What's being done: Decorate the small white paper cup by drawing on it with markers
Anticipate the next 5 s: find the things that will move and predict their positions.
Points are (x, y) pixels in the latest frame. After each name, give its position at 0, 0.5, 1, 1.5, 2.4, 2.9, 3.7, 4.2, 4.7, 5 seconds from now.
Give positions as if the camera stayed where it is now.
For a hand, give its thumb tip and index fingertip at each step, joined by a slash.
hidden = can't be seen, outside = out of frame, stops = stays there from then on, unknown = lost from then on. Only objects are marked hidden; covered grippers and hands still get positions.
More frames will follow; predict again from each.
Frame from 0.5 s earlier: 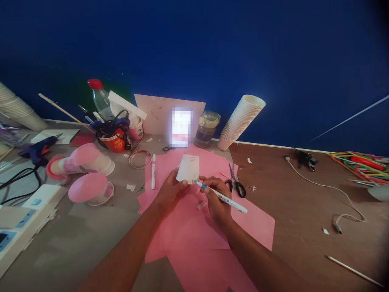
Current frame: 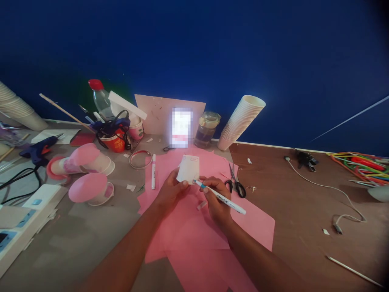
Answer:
small white paper cup: (188, 170) (188, 170) (188, 170) (187, 169) (185, 166) (194, 185) (206, 229) (186, 169) stops
white marker with blue tip: (221, 197) (222, 198) (219, 197) (224, 194) (223, 189) (222, 187) (191, 176) (233, 175) (222, 191) (220, 194)
left hand: (189, 180)/(187, 169) (188, 180)/(187, 169) (189, 180)/(187, 169) (187, 179)/(187, 170) (178, 177)/(187, 169) (182, 198)/(198, 180) (178, 238)/(209, 213) (178, 182)/(187, 171) (183, 179)/(187, 171) (184, 179)/(187, 170)
right hand: (204, 187)/(203, 186) (205, 189)/(204, 188) (201, 187)/(201, 186) (206, 186)/(205, 185) (211, 177)/(212, 170) (210, 177)/(213, 169) (185, 173)/(180, 165) (234, 163)/(220, 157) (208, 182)/(203, 179) (205, 184)/(200, 182)

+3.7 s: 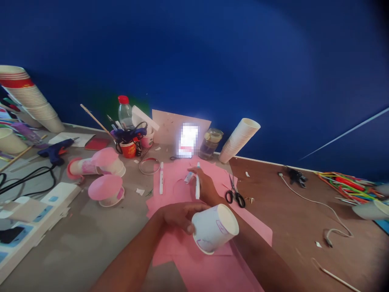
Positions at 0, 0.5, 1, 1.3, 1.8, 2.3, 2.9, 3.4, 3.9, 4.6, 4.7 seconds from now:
small white paper cup: (215, 228) (195, 176) stops
white marker with blue tip: (198, 183) (236, 183) (227, 197) (225, 200) (224, 200) (224, 200) (225, 200) (226, 199) (225, 199) stops
left hand: (192, 234)/(216, 216) (189, 186)/(195, 178) (193, 184)/(195, 178) (193, 185)/(194, 178) (194, 185)/(194, 177) (194, 185)/(194, 176) (195, 185)/(194, 176) (195, 184)/(196, 177) (190, 181)/(193, 178) stops
right hand: (192, 180)/(188, 173) (237, 172)/(224, 167) (215, 189)/(210, 186) (211, 191)/(207, 188) (210, 191)/(210, 190) (210, 191)/(209, 191) (211, 190)/(210, 190) (213, 190)/(211, 189) (211, 191)/(210, 190) (207, 193)/(206, 191) (207, 193)/(205, 191)

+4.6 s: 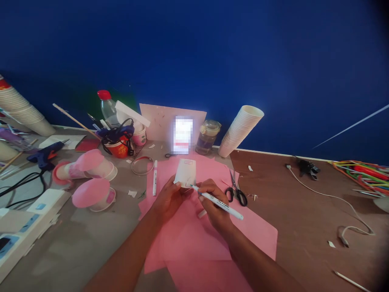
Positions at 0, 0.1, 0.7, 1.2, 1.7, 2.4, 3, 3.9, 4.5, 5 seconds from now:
white marker with blue tip: (218, 203) (218, 202) (218, 201) (219, 201) (220, 201) (222, 201) (222, 202) (221, 202) (225, 200) (219, 195)
right hand: (201, 195)/(199, 193) (201, 195)/(198, 194) (200, 195)/(197, 195) (202, 195)/(198, 196) (202, 195)/(199, 196) (202, 195)/(200, 196) (202, 195)/(200, 196) (203, 194)/(200, 194) (208, 190)/(205, 187) (210, 184)/(210, 175)

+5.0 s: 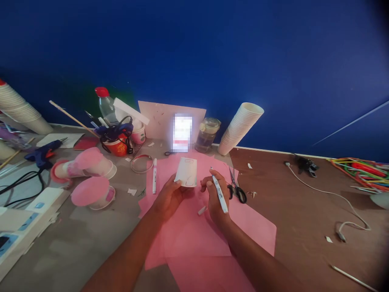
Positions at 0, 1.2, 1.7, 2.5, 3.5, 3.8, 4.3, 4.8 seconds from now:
small white paper cup: (187, 172) (195, 181) (200, 179) (192, 183) (170, 177) (175, 168) (195, 181) (208, 170)
white marker with blue tip: (219, 192) (215, 189) (221, 189) (215, 193) (211, 188) (210, 190) (211, 194) (221, 186)
left hand: (182, 180)/(187, 176) (198, 193)/(194, 175) (193, 188)/(190, 175) (183, 181)/(189, 177) (160, 168)/(161, 166) (169, 173)/(164, 163) (187, 189)/(185, 173) (195, 199)/(199, 199)
right hand: (210, 181)/(210, 172) (203, 184)/(208, 169) (207, 183)/(214, 168) (200, 189)/(206, 172) (202, 182)/(204, 171) (201, 185)/(203, 171) (196, 189)/(203, 171) (207, 177)/(215, 165)

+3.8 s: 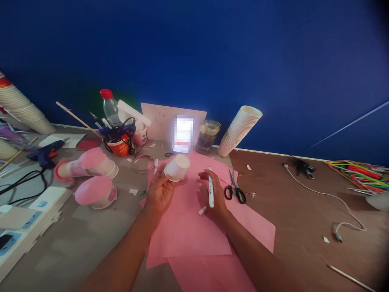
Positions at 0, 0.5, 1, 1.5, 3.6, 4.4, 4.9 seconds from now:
small white paper cup: (177, 168) (197, 181) (209, 171) (161, 172) (135, 178) (192, 178) (177, 170)
white marker with blue tip: (211, 191) (212, 194) (222, 186) (177, 179) (152, 172) (208, 164) (216, 169)
left hand: (170, 173)/(165, 164) (188, 189)/(186, 173) (196, 199)/(200, 199) (201, 212)/(204, 216) unknown
right hand: (202, 185)/(204, 172) (197, 189)/(204, 171) (208, 177)/(216, 166) (162, 181)/(166, 161) (135, 170)/(141, 152) (193, 158)/(197, 162) (208, 159)/(200, 161)

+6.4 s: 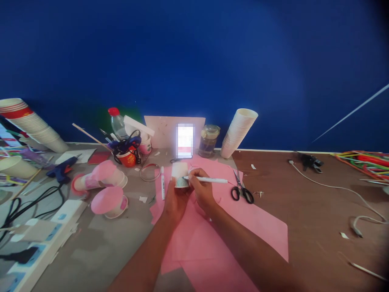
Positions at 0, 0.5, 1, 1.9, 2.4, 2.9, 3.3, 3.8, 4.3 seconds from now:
white marker with blue tip: (207, 179) (205, 181) (206, 181) (202, 186) (202, 186) (201, 185) stops
right hand: (189, 174)/(192, 178) (188, 177)/(190, 177) (188, 179)/(190, 177) (184, 186)/(185, 186) (184, 186)/(184, 186) (185, 185)/(185, 184) stops

